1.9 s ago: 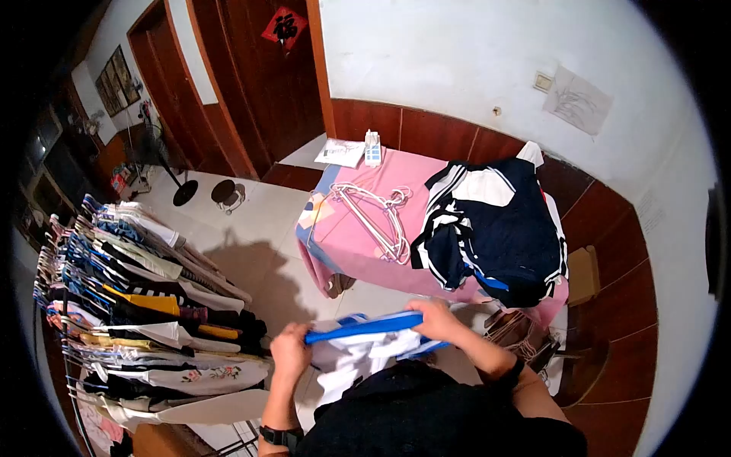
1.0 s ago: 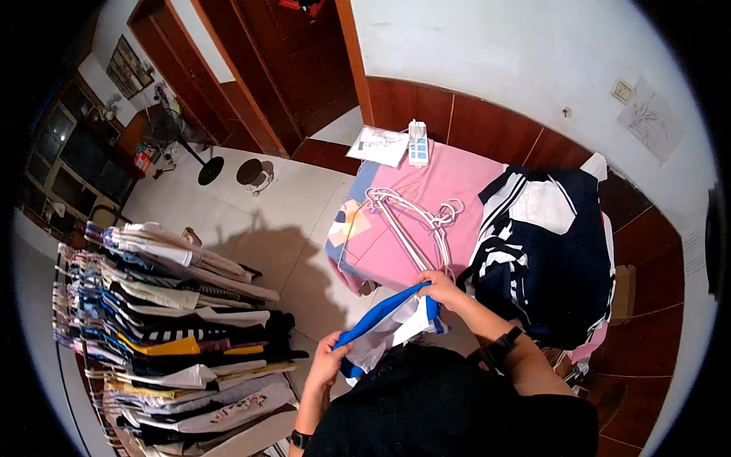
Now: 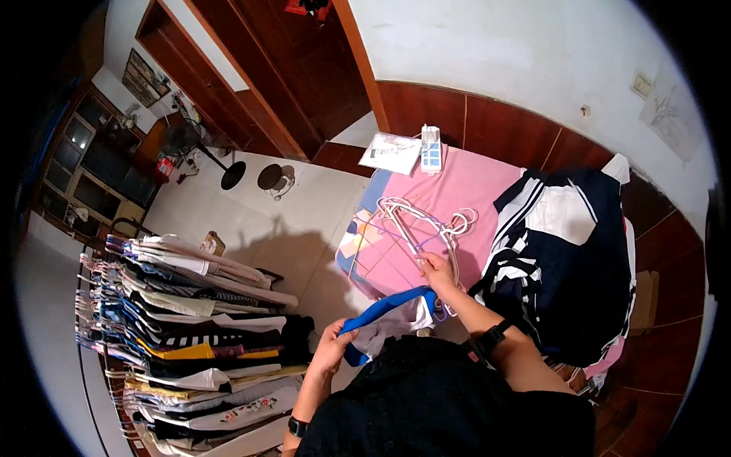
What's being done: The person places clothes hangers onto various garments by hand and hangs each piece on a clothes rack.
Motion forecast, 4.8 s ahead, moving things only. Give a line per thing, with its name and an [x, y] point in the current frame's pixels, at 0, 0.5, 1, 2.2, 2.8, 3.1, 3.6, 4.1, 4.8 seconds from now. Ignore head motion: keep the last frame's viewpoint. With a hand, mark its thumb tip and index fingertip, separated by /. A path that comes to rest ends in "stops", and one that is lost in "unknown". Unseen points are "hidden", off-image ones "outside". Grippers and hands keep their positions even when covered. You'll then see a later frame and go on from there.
white shirt with blue collar: [386, 323] [362, 398] [349, 435] outside outside outside [414, 454] [410, 451] outside
purple hanger: [418, 249] [425, 290] [401, 420] [411, 393] outside [361, 435] [375, 420] [373, 428] [385, 433]
left hand: [357, 328]/[356, 328] [320, 384]/[325, 377] [327, 424]/[330, 418] [386, 454]/[381, 446] outside outside [362, 455]/[354, 455] outside outside
right hand: [420, 259]/[417, 253] [438, 351]/[437, 330] [419, 446]/[408, 441] [476, 398]/[486, 383] [419, 418]/[417, 412] [475, 403]/[461, 395] [477, 432]/[472, 425] [456, 427]/[462, 412] [463, 446]/[473, 438]

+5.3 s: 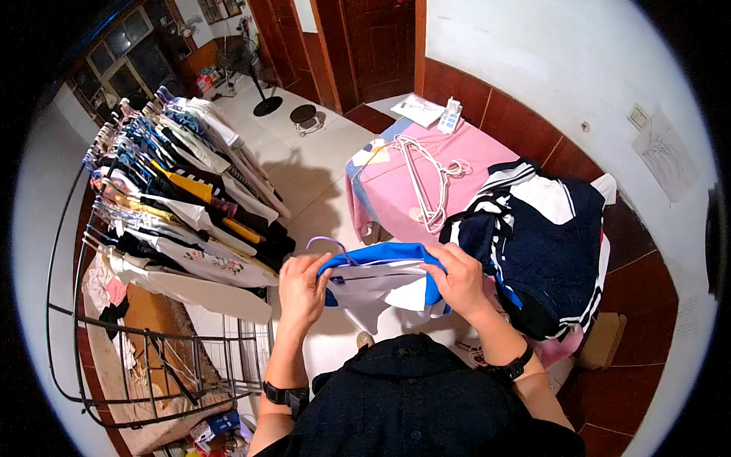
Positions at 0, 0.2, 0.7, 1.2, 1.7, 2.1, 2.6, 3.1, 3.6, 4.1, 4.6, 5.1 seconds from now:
white shirt with blue collar: [377, 289] [378, 289] [354, 301] [360, 327] [305, 343] [262, 333] [219, 299] [196, 283] [179, 273] [180, 248] [184, 259] [180, 270]
purple hanger: [354, 267] [362, 280] [356, 271] [334, 344] [211, 375] [166, 344] [122, 292] [100, 275] [97, 258] [106, 242] stops
left hand: [330, 269]/[326, 255] [343, 285]/[343, 277] [314, 304]/[301, 287] [294, 354]/[287, 348] [200, 369]/[194, 362] [180, 349]/[160, 339] [147, 307]/[130, 313] [127, 296]/[122, 285] [143, 274]/[125, 265] [145, 255]/[135, 242] [146, 264]/[131, 257] [141, 274]/[114, 267]
right hand: [426, 263]/[429, 245] [421, 270]/[422, 251] [394, 259]/[388, 241] [368, 345]/[368, 320] [273, 382]/[275, 378] [202, 361]/[203, 357] [148, 301]/[149, 303] [119, 282]/[121, 283] [112, 268]/[113, 269] [124, 247]/[124, 246] [127, 251]/[124, 246] [157, 267]/[149, 254]

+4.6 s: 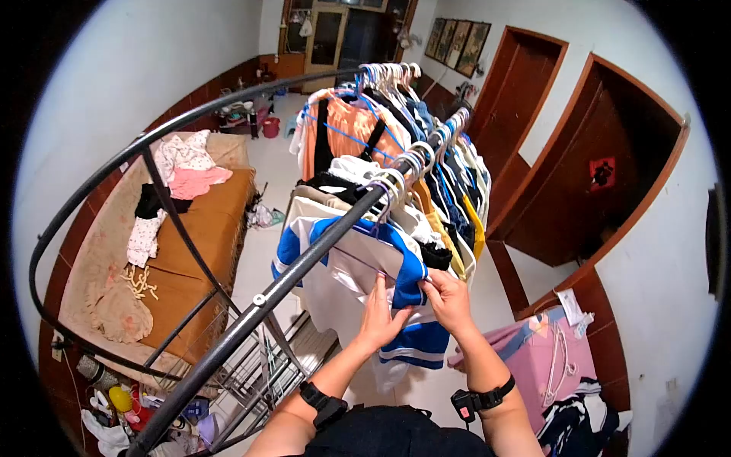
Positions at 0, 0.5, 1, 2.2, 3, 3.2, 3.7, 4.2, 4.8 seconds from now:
white shirt with blue collar: [354, 283] [367, 291] [380, 333] stops
navy shirt with striped trim: [583, 428] [583, 428] [583, 428] [583, 428] [601, 444] outside outside outside [556, 448]
left hand: [409, 306]/[379, 270] [416, 323]/[413, 295] [470, 365]/[463, 347] outside/[576, 450] outside outside outside outside [570, 450]/[578, 437]
right hand: [422, 281]/[421, 271] [446, 336]/[450, 315] [512, 435]/[513, 427] outside outside outside unknown

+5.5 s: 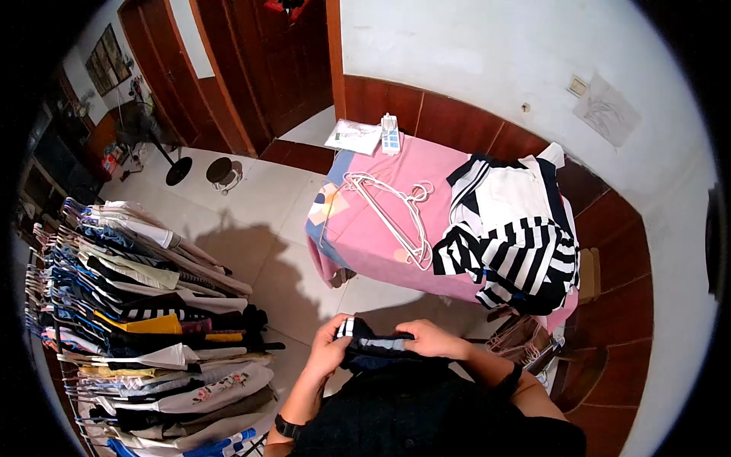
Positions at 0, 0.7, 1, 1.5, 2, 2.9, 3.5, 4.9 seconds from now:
navy shirt with striped trim: [375, 348] [369, 268] [368, 249] [372, 240] [371, 247] [333, 310] [363, 339] [497, 368]
white hanger: [396, 213] [396, 213] [401, 208] [405, 196] [446, 164] [393, 296] [395, 311] [437, 351]
left hand: [347, 336]/[353, 320] [322, 296]/[324, 277] [326, 276]/[327, 260] [337, 262]/[336, 247] [331, 264]/[330, 249] [302, 283]/[294, 275] [349, 310]/[344, 297] [432, 395]/[428, 394]
right hand: [405, 339]/[397, 329] [409, 234]/[417, 227] [421, 226]/[427, 224] [428, 199]/[426, 208] [446, 169]/[447, 176] [450, 283]/[437, 279] [408, 309]/[394, 303] [538, 328]/[544, 325]

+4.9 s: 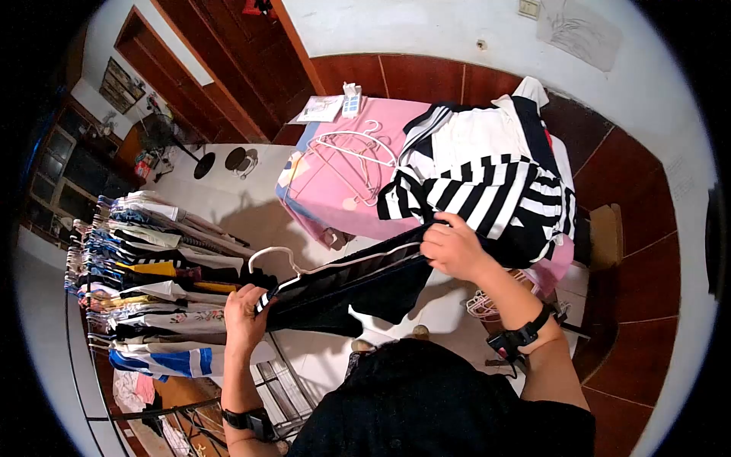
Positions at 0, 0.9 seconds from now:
navy shirt with striped trim: [354, 291] [271, 358]
white hanger: [320, 274] [245, 337]
left hand: [270, 297]/[265, 294] [225, 351]/[224, 342]
right hand: [430, 256]/[432, 251] [306, 312]/[318, 309]

